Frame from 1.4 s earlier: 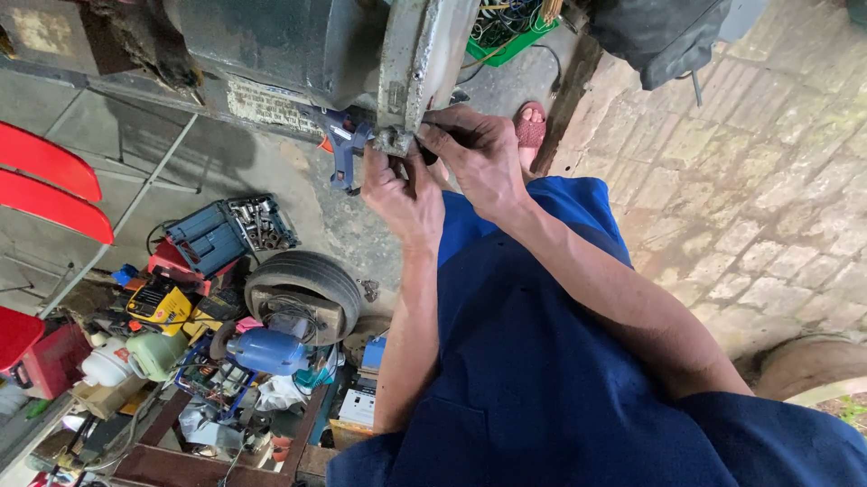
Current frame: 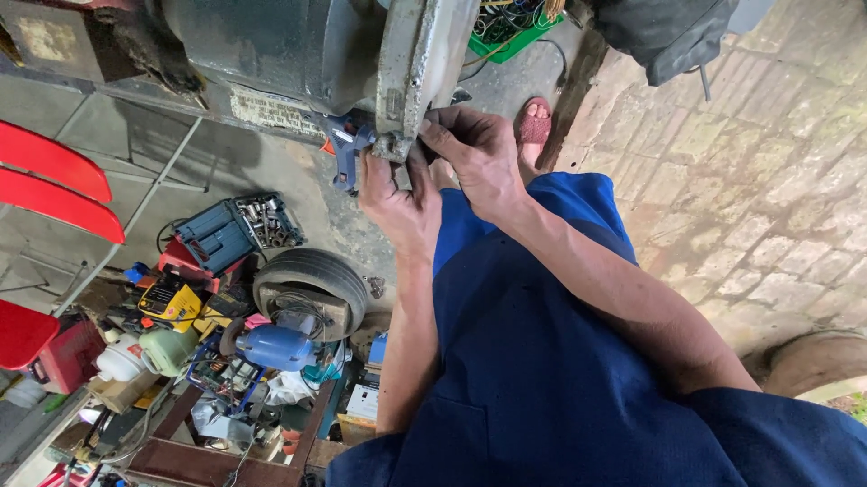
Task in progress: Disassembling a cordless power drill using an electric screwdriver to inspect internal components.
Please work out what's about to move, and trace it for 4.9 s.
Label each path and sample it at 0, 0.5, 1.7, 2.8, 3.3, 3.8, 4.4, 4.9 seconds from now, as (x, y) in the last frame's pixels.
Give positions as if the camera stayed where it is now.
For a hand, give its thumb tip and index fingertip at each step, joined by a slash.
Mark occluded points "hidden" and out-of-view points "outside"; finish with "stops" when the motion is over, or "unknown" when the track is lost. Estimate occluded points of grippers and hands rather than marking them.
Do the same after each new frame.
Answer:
left hand: (406, 135)/(400, 132) (400, 133)/(404, 140) (408, 147)/(391, 114) (408, 137)/(397, 122) (408, 134)/(404, 124) (410, 135)/(396, 117) (414, 129)/(402, 130) (405, 128)/(406, 130)
right hand: (422, 123)/(418, 129) (416, 124)/(419, 130) (425, 132)/(429, 150) (424, 122)/(431, 145) (426, 119)/(430, 140) (427, 119)/(430, 138) (422, 129)/(417, 133) (421, 124)/(418, 128)

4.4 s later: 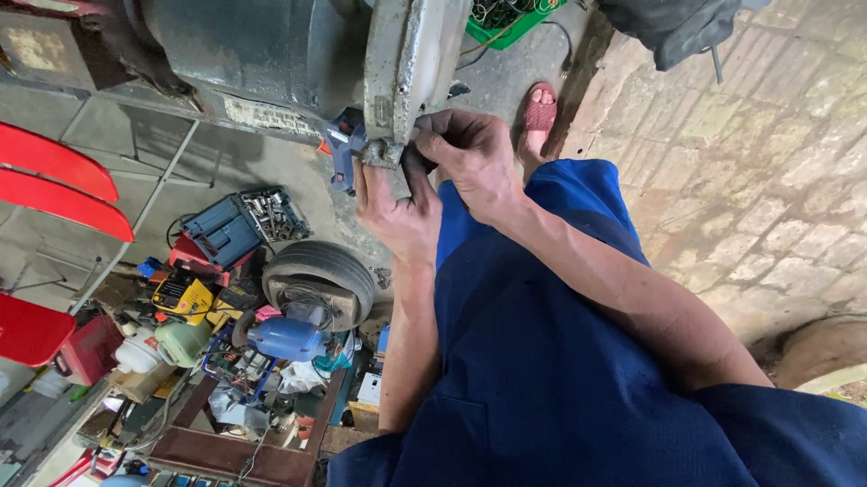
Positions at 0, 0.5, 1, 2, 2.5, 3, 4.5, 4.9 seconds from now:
left hand: (405, 136)/(393, 136) (397, 134)/(398, 135) (400, 134)/(397, 127) (411, 170)/(410, 153) (399, 144)/(411, 136) (396, 138)/(413, 141) (395, 161)/(400, 178) (173, 122)/(180, 120)
right hand: (416, 131)/(411, 135) (415, 126)/(413, 129) (408, 129)/(410, 138) (415, 168)/(416, 158) (416, 136)/(415, 138) (411, 133)/(411, 132) (430, 134)/(437, 137) (518, 114)/(520, 114)

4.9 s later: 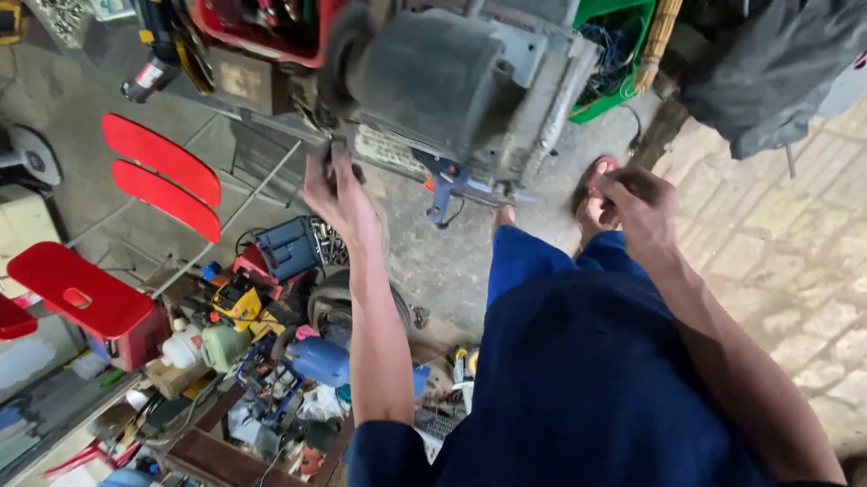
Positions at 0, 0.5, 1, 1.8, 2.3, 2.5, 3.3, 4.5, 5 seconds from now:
left hand: (336, 145)/(341, 144) (349, 124)/(356, 131) (333, 140)/(339, 142) (339, 128)/(346, 131) (336, 120)/(341, 135) (334, 151)/(339, 155) (340, 116)/(335, 134) (191, 226)/(197, 238) (96, 149)/(102, 157)
right hand: (606, 179)/(606, 180) (506, 205)/(516, 220) (440, 177)/(449, 162) (443, 201)/(451, 212) (461, 250)/(477, 271) (465, 250)/(482, 276) (413, 243)/(414, 259) (180, 236)/(191, 231) (51, 116)/(60, 115)

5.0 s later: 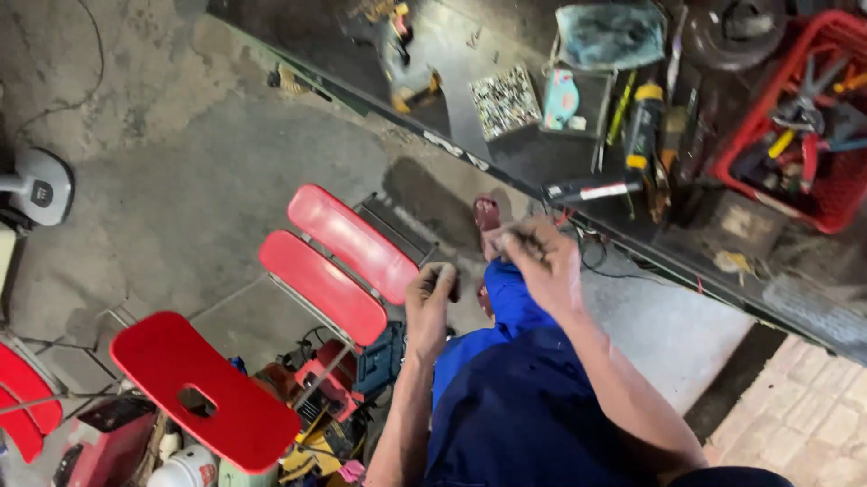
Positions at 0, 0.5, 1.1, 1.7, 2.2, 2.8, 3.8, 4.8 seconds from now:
grey and yellow cordless drill: (397, 54) (397, 54) (291, 120) (288, 122) (276, 114) (284, 120) (287, 124) (294, 130)
black and yellow electric screwdriver: (639, 142) (639, 142) (639, 142) (639, 142) (557, 155) (609, 209) (381, 223) (272, 167)
left hand: (452, 268)/(458, 277) (332, 185)/(306, 155) (329, 170)/(315, 144) (329, 173)/(316, 147) (334, 156)/(321, 134) (335, 153)/(332, 138) (311, 150)/(307, 145) (313, 151)/(310, 151)
right hand: (501, 233)/(500, 231) (369, 149)/(369, 141) (332, 141)/(330, 134) (336, 139)/(342, 135) (541, 195)/(551, 196) (585, 245)/(594, 245) (376, 259)/(402, 208) (253, 205)/(287, 150)

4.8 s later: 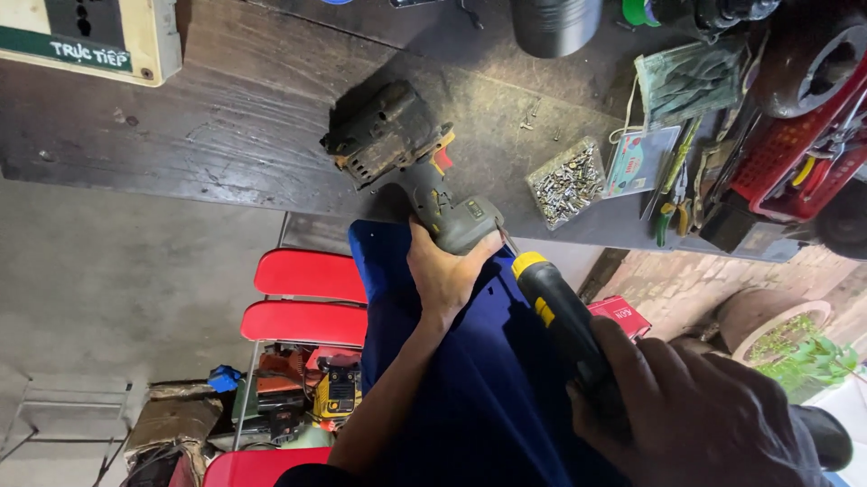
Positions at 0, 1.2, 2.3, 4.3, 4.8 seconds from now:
grey and yellow cordless drill: (417, 173) (418, 171) (417, 172) (412, 190) (446, 199)
black and yellow electric screwdriver: (569, 331) (571, 314) (573, 311) (625, 359) (605, 320)
left hand: (500, 235)/(442, 201) (497, 232)/(440, 201) (499, 233)/(440, 199) (508, 272)/(488, 241) (407, 212)/(465, 206)
right hand: (577, 393)/(600, 317) (592, 366)/(619, 311) (600, 361)/(623, 307) (676, 382)/(706, 347) (573, 364)/(590, 327)

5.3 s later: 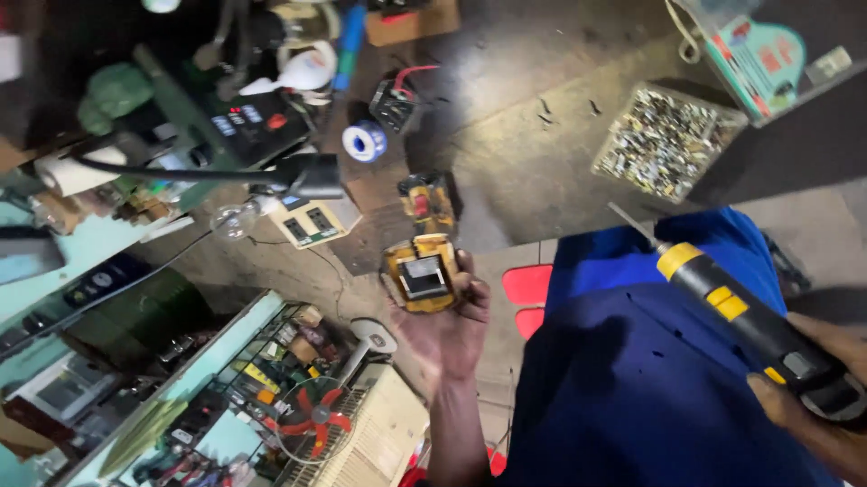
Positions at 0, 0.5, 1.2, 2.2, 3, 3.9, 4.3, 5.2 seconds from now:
grey and yellow cordless drill: (424, 246) (424, 251) (479, 185) (414, 237) (442, 235) (439, 233) (436, 238) (434, 238)
black and yellow electric screwdriver: (742, 318) (652, 269) (592, 204) (483, 168) (490, 165) (536, 315) (472, 321) (478, 292)
left hand: (389, 277)/(443, 247) (386, 286)/(458, 256) (424, 221)/(453, 234) (409, 263)/(394, 227) (462, 255)/(438, 224) (517, 209)/(481, 202) (495, 211)/(475, 204) (483, 229)/(462, 211)
right hand: (756, 384)/(787, 319) (661, 325)/(685, 267) (575, 233)/(584, 193) (492, 184)/(519, 156) (504, 174)/(516, 156) (555, 385)/(560, 316) (497, 388)/(487, 318) (494, 356)/(486, 298)

